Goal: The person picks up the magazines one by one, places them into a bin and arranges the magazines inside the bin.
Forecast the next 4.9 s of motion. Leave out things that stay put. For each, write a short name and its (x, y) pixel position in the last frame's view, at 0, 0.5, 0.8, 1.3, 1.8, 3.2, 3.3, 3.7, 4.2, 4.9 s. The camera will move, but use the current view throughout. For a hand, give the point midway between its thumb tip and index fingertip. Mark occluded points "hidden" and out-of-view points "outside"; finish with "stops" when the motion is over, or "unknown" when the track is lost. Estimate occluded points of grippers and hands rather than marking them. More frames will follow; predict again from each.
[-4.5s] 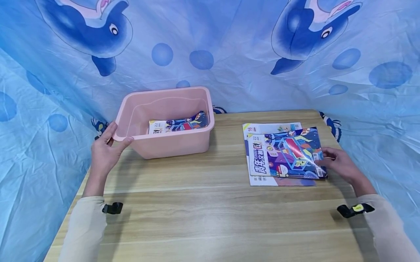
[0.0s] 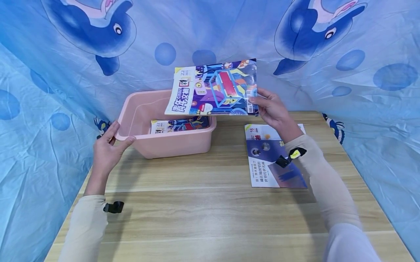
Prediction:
colorful illustrated magazine: (213, 89) (194, 91) (194, 92) (194, 94) (186, 97) (183, 109) (184, 110) (192, 120) stops
right hand: (246, 91) (226, 93) (225, 93) (225, 92) (214, 93) (196, 97) (199, 96) (219, 85) (264, 91) (304, 125)

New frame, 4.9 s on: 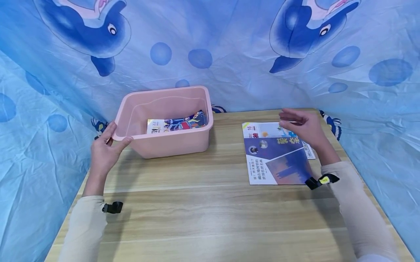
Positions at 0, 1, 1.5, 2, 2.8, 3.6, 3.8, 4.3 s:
right hand: (279, 115) (303, 153) (304, 157) (305, 158) (303, 160) stops

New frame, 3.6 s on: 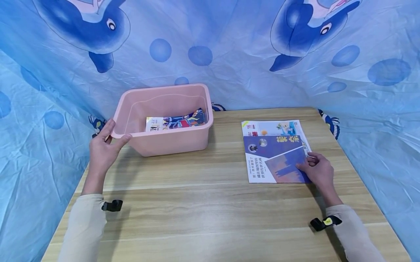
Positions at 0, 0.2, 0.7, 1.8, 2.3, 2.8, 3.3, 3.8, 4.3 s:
purple book with yellow title: (277, 159) (276, 159) (277, 159) (275, 159) (275, 157) (275, 148) (272, 129) (262, 110) (242, 97)
right hand: (303, 159) (303, 161) (305, 160) (299, 156) (300, 154) (302, 146) (303, 128) (294, 109) (274, 97)

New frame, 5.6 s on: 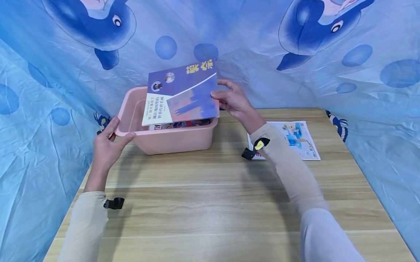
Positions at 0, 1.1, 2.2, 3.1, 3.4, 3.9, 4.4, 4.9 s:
purple book with yellow title: (182, 95) (165, 104) (171, 111) (180, 117) stops
right hand: (209, 86) (182, 94) (186, 97) (238, 87) (265, 96) (292, 116) (305, 133) (308, 139)

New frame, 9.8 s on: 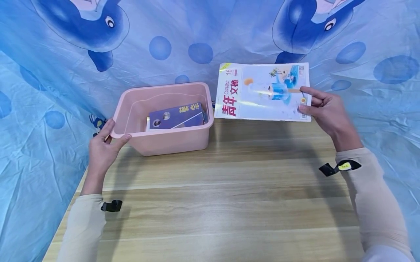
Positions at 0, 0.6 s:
white magazine with red title: (263, 92) (245, 80)
right hand: (298, 96) (280, 80)

